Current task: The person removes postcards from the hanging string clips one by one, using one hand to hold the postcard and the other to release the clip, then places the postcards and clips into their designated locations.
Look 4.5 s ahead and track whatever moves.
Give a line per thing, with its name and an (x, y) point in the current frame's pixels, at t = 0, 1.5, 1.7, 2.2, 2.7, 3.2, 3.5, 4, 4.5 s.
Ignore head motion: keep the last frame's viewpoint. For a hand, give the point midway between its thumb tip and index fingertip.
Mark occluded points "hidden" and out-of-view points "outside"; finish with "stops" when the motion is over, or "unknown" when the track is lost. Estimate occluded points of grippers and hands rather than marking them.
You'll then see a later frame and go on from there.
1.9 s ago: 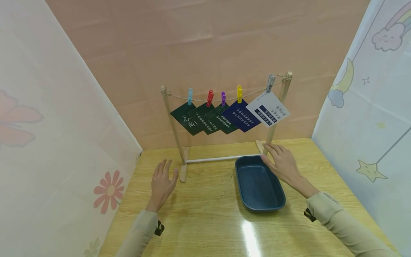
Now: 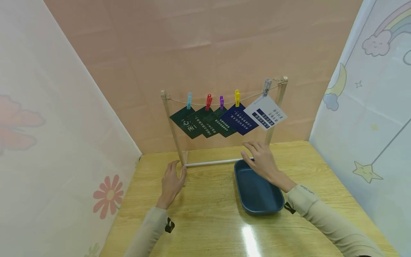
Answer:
left hand: (184, 166) (187, 158) (187, 157) (189, 153) (187, 150) (188, 145) (188, 143) (188, 141) (190, 139)
right hand: (246, 149) (232, 143) (230, 142) (224, 140) (218, 135) (210, 126) (203, 122) (193, 110) (188, 103)

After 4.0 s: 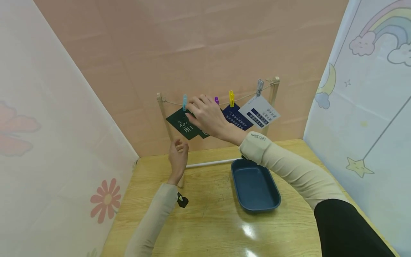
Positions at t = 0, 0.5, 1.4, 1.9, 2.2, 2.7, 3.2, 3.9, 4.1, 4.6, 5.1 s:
light blue clothespin: (185, 102) (185, 102) (185, 107) (184, 107) (184, 110) (183, 110) (183, 111) (183, 112) (183, 112) (185, 109) (185, 108)
right hand: (189, 111) (184, 104) (182, 103) (183, 101) (183, 104) (186, 106) (186, 107) (188, 108) stops

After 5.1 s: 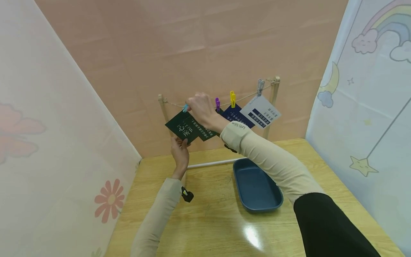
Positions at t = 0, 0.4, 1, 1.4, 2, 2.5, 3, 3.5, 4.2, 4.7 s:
dark green postcard with large white characters: (183, 127) (182, 127) (183, 128) (182, 129) (183, 131) (182, 132) (183, 133) (183, 134) (183, 137) (183, 139)
light blue clothespin: (186, 109) (186, 107) (187, 104) (185, 106) (183, 113) (185, 116) (186, 120) (187, 122) (192, 125) (195, 129)
left hand: (186, 137) (186, 138) (186, 140) (184, 140) (185, 142) (183, 144) (184, 144) (183, 144) (183, 148) (183, 151)
right hand: (191, 108) (190, 107) (192, 106) (189, 106) (187, 111) (187, 114) (188, 118) (189, 121) (194, 125) (197, 129)

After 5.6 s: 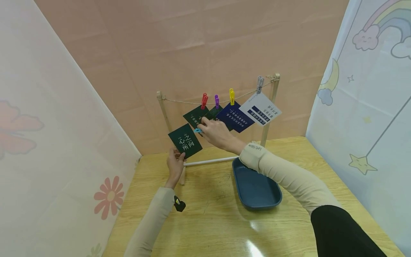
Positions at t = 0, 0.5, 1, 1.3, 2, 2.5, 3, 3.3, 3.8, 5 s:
dark green postcard with large white characters: (186, 141) (188, 144) (190, 147) (193, 149) (195, 152) (196, 156) (199, 160) (201, 161) (204, 166) (207, 174)
light blue clothespin: (198, 131) (200, 134) (202, 134) (204, 135) (208, 139) (209, 143) (211, 145) (214, 147) (218, 151) (224, 158)
left hand: (184, 152) (187, 156) (188, 158) (191, 159) (193, 164) (194, 167) (196, 171) (197, 173) (199, 176) (201, 185)
right hand: (201, 131) (203, 134) (206, 134) (207, 135) (210, 140) (212, 142) (215, 146) (217, 148) (220, 152) (229, 158)

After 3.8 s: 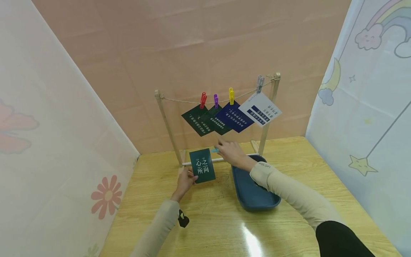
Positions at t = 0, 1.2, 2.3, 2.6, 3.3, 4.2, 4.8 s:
dark green postcard with large white characters: (202, 166) (205, 174) (208, 181) (208, 182) (209, 184) stops
light blue clothespin: (216, 151) (223, 158) (236, 165) (239, 168) (243, 168) (244, 169) hidden
left hand: (198, 176) (200, 185) (202, 191) (203, 192) stops
right hand: (219, 152) (228, 158) (241, 164) (243, 166) (248, 167) stops

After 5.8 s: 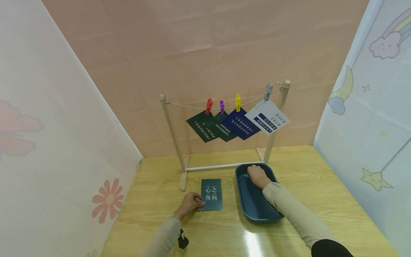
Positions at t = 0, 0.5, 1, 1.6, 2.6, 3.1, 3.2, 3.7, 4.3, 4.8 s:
left hand: (206, 205) (205, 203) (204, 203) (201, 200) (202, 188) (202, 182) (202, 182) (201, 178) (201, 171) (204, 168)
right hand: (255, 177) (255, 177) (256, 178) (256, 176) (251, 172) (249, 169) (248, 169) (246, 167) (243, 161) (242, 155)

